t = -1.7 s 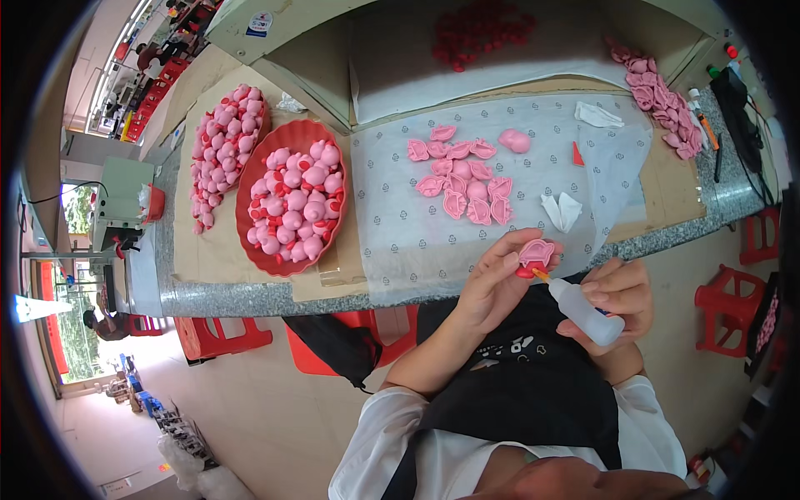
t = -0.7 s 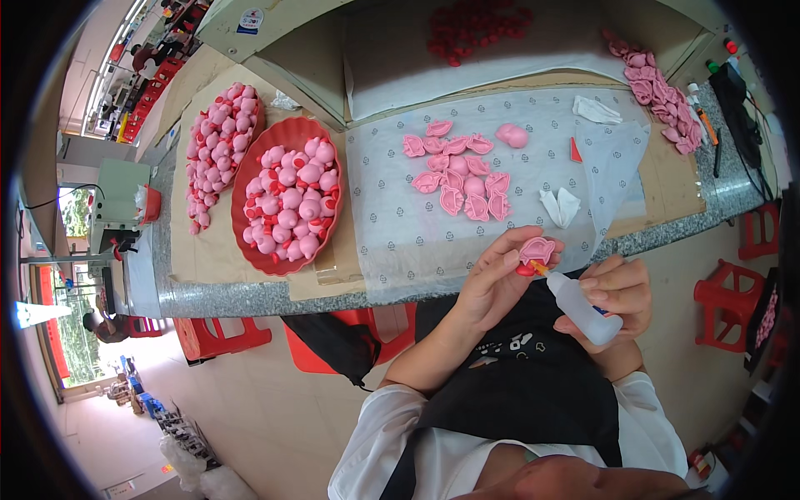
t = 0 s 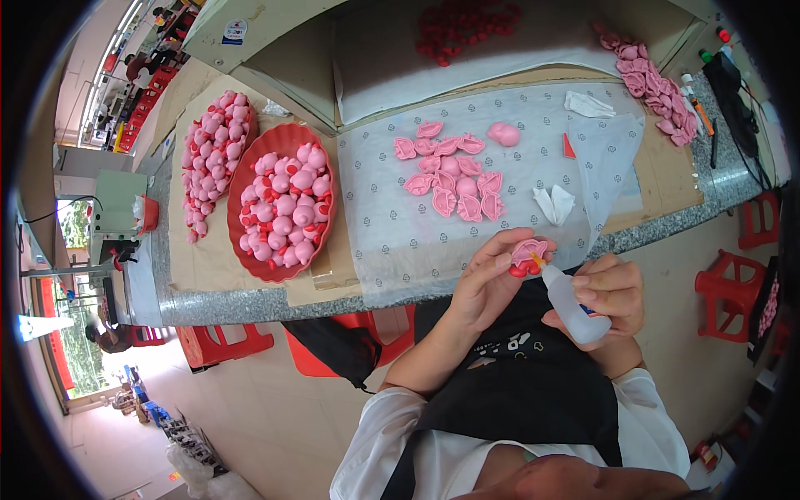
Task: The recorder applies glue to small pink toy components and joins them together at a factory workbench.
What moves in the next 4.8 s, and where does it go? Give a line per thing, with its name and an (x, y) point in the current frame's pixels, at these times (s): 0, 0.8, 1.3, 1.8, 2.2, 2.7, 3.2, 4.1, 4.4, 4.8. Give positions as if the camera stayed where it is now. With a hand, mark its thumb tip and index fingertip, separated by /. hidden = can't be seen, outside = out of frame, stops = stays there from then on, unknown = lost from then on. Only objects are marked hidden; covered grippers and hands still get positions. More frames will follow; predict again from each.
translucent glue bottle with orange nozzle: (574, 305) (585, 297) (588, 290) (578, 295) (578, 296) (588, 296) (591, 304) (568, 308) (570, 308) (572, 302)
left hand: (507, 258)/(529, 228) (500, 259)/(521, 226) (498, 257)/(517, 222) (498, 255)/(514, 220) (494, 252)/(512, 218) stops
right hand: (545, 317)/(581, 296) (550, 303)/(593, 286) (557, 302)/(600, 280) (546, 305)/(588, 285) (545, 309)/(585, 288) (557, 313)/(599, 284) (553, 321)/(600, 293) (531, 328)/(578, 299) (534, 326)/(582, 300) (536, 320)/(582, 294)

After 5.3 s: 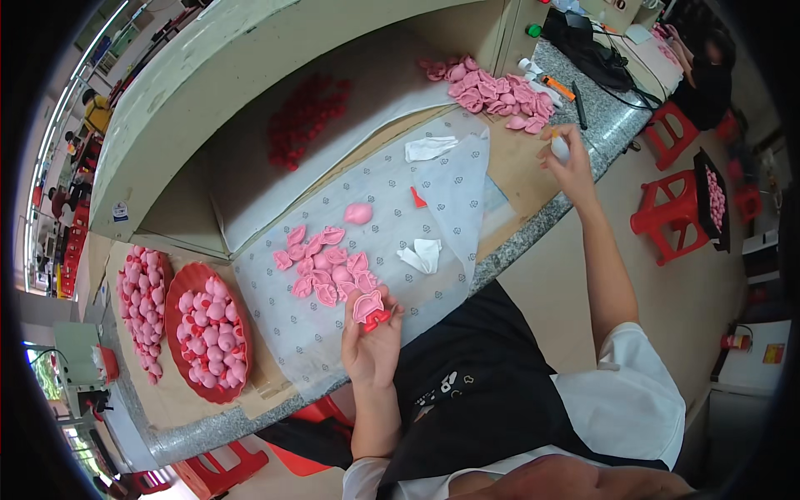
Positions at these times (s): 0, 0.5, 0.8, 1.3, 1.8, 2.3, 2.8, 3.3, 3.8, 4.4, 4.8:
translucent glue bottle with orange nozzle: (560, 147) (534, 165) (542, 169) (483, 271) (460, 286) (461, 282) (436, 292) (449, 314) (445, 313) (439, 314) (450, 310)
pink toy half with red feet: (369, 309) (375, 299) (384, 297) (420, 291) (421, 302) (430, 308) (419, 320) (411, 320) (405, 328) stops
pink toy shell half: hidden (521, 157) (523, 172) (445, 285) (426, 297) (433, 299) (415, 314) (415, 316) (406, 325) stops
left hand: (350, 323)/(353, 289) (354, 313)/(358, 279) (361, 311)/(369, 275) (401, 299)/(408, 266) (412, 306)/(413, 270) (416, 315)/(413, 278) (416, 335)/(422, 300) (423, 330)/(405, 309) (395, 338)/(392, 323) (383, 344)/(383, 333) (388, 349)/(384, 334)
right hand: (545, 152)/(548, 130) (526, 173)/(532, 155) (537, 179)/(524, 163) (457, 301)/(446, 270) (436, 315)/(425, 283) (443, 316)/(424, 292) (428, 310)/(411, 304) (418, 330)/(414, 304) (411, 347)/(404, 316) (404, 345)/(401, 319) (419, 340)/(421, 326)

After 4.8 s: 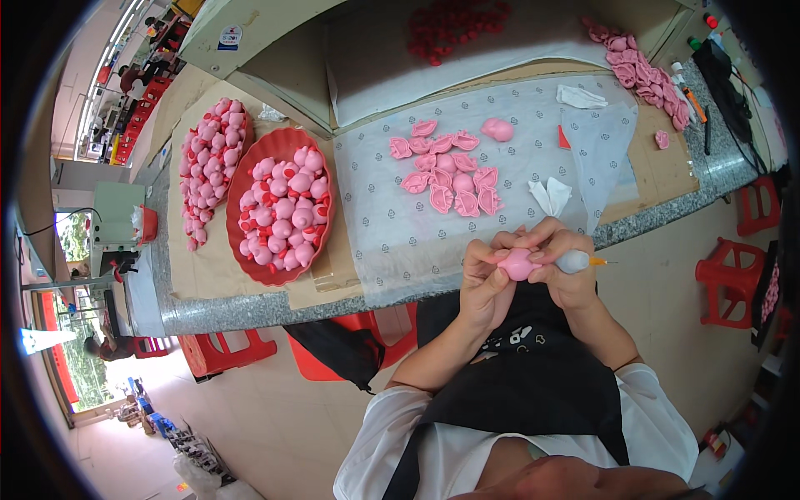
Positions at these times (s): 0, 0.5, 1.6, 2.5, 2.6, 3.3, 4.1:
translucent glue bottle with orange nozzle: (574, 261) (568, 203) (598, 211) (541, 240) (541, 237) (559, 248) (522, 94)
pink toy half with red feet: (518, 266) (488, 239) (487, 241) (489, 250) (490, 250) (504, 249) (422, 201)
pink toy shell half: (519, 262) (487, 234) (490, 236) hidden hidden (505, 246) (419, 197)
crumpled white tissue: (550, 195) (546, 197) (560, 212) (500, 248) (501, 247) (525, 176) (525, 176)
left hand: (497, 278)/(498, 261) (467, 239)/(496, 218) (515, 251)/(486, 217) (509, 246)/(488, 232) (511, 247)/(491, 233) (493, 264)/(491, 235) (400, 210)/(421, 184)
right hand: (531, 280)/(538, 266) (568, 207)/(557, 178) (567, 212)/(567, 204) (520, 236)/(527, 230) (515, 240)/(522, 232) (511, 262)/(520, 243) (511, 125)/(502, 108)

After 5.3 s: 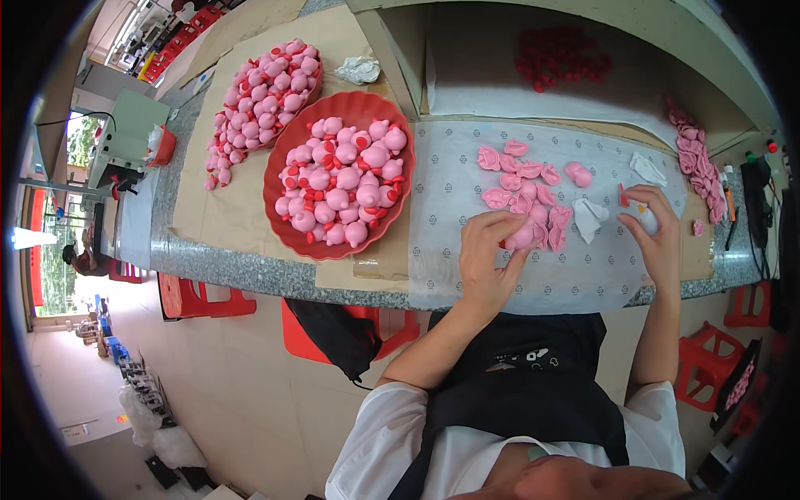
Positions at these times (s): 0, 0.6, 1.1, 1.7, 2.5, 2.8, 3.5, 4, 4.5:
translucent glue bottle with orange nozzle: (648, 219) (555, 84) (643, 239) (639, 266) (611, 273) (613, 278) (605, 300) (618, 286) (636, 288)
pink toy half with red feet: (518, 237) (466, 207) hidden hidden hidden hidden hidden hidden hidden
pink toy shell half: (521, 235) (468, 203) hidden hidden hidden hidden hidden hidden hidden
red toy feet piece: hidden hidden (617, 228) (608, 251) (586, 257) (586, 262) (587, 286) (594, 289) (565, 285)
pink toy shell half: hidden hidden hidden (587, 226) (576, 261) (575, 265) (576, 283) (583, 288) (566, 269)
left hand: (528, 242)/(517, 220) (480, 214)/(466, 181) (488, 164)/(489, 131) (586, 239)/(584, 220) (571, 269)/(573, 252) (573, 273)/(575, 258) (574, 280)/(575, 272) (575, 311)/(588, 271) (545, 274)/(569, 248)
right hand: (626, 218)/(630, 197) (555, 92)/(557, 74) (616, 233)/(617, 217) (606, 260)/(612, 239) (582, 266)/(585, 247) (585, 274)/(588, 254) (577, 291)/(582, 276) (592, 293)/(593, 278) (629, 300)/(636, 279)

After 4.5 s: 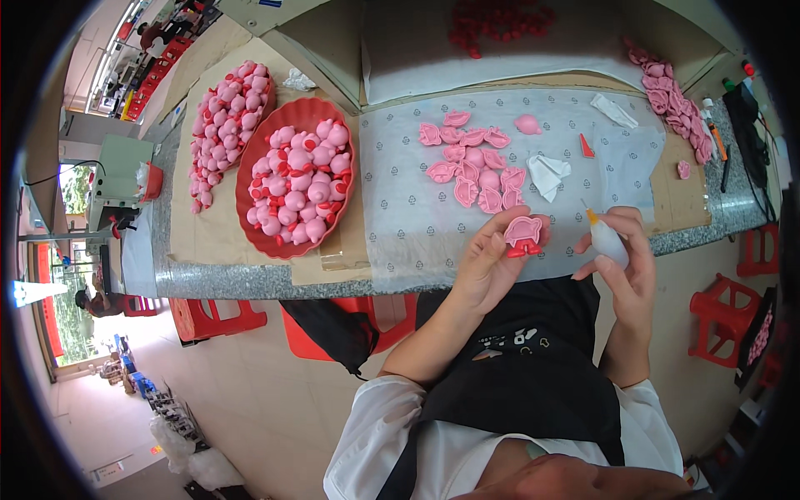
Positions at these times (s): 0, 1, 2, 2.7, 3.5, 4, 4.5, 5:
translucent glue bottle with orange nozzle: (608, 242) (593, 305) (591, 306) (602, 298) (609, 293) (599, 299) (604, 298) (610, 299)
red toy feet piece: (524, 249) (536, 267) (539, 269) (544, 269) (541, 266) (541, 263) stops
pink toy shell half: (522, 231) (541, 249) (546, 252) (544, 253) (540, 249) (539, 246) stops
left hand: (495, 239)/(525, 209) (518, 253)/(547, 227) (523, 256)/(550, 230) (524, 262)/(547, 229) (517, 259)/(541, 224) (516, 259)/(540, 223) (513, 254)/(535, 218) (511, 253)/(533, 216)
right hand: (601, 257)/(607, 232) (552, 327)/(604, 290) (553, 325)/(602, 296) (567, 309)/(613, 289) (573, 305)/(620, 284) (565, 311)/(610, 291) (565, 311)/(614, 284) (570, 314)/(620, 286)

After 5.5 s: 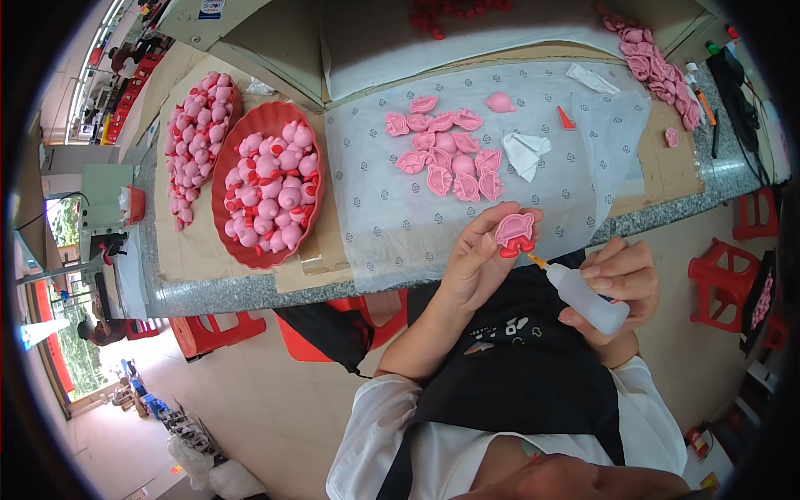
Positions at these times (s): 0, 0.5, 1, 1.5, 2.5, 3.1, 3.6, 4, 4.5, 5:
translucent glue bottle with orange nozzle: (585, 297) (580, 298) (578, 295) (591, 290) (686, 149) (617, 235) (593, 235) (587, 241) (563, 238) (575, 232)
red toy feet piece: (518, 247) (520, 251) (522, 253) (523, 250) (513, 230) (544, 239) (537, 257) (540, 269) (541, 261) (523, 247)
pink toy shell half: (515, 227) (519, 231) (520, 233) (524, 230) (511, 210) (547, 221) (540, 239) (546, 251) (533, 245) (538, 235)
pink toy shell half: (671, 137) (671, 137) (671, 137) (671, 137) (659, 146) (575, 231) (549, 242) (553, 253) (539, 244) (541, 239)
left hand: (490, 244)/(512, 201) (495, 243)/(517, 205) (496, 244)/(520, 207) (492, 242)/(519, 207) (481, 225)/(500, 187) (522, 225)/(541, 189) (528, 242)/(543, 192) (537, 261)/(543, 198) (532, 270)/(549, 230) (518, 270)/(519, 210)
right hand: (545, 320)/(598, 287) (544, 322)/(592, 289) (538, 321)/(589, 287) (553, 310)/(609, 278) (669, 155)/(668, 141) (579, 253)/(587, 213) (553, 268)/(557, 220) (558, 278)/(549, 234) (554, 237)/(529, 238) (539, 256)/(539, 224)

